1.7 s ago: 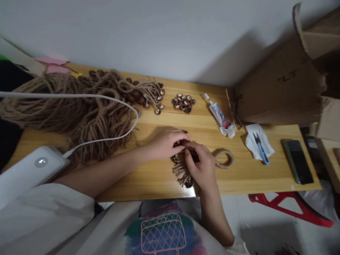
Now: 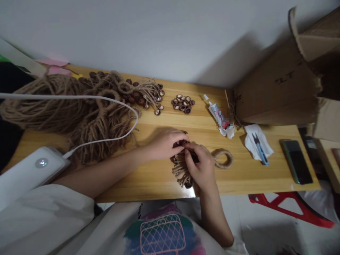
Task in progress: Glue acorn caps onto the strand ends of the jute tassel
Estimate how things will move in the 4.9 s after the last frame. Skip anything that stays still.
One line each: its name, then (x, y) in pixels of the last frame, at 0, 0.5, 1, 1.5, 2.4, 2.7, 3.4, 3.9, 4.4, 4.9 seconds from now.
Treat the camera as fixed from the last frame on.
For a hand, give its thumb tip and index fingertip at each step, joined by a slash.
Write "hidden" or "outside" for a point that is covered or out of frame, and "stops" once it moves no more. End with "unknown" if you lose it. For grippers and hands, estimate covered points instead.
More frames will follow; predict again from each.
left hand: (183, 146)/(188, 142) (182, 146)/(189, 140) (181, 146)/(191, 136) (182, 146)/(191, 138) (182, 146)/(189, 141) (182, 146)/(190, 139) (184, 146)/(189, 143) stops

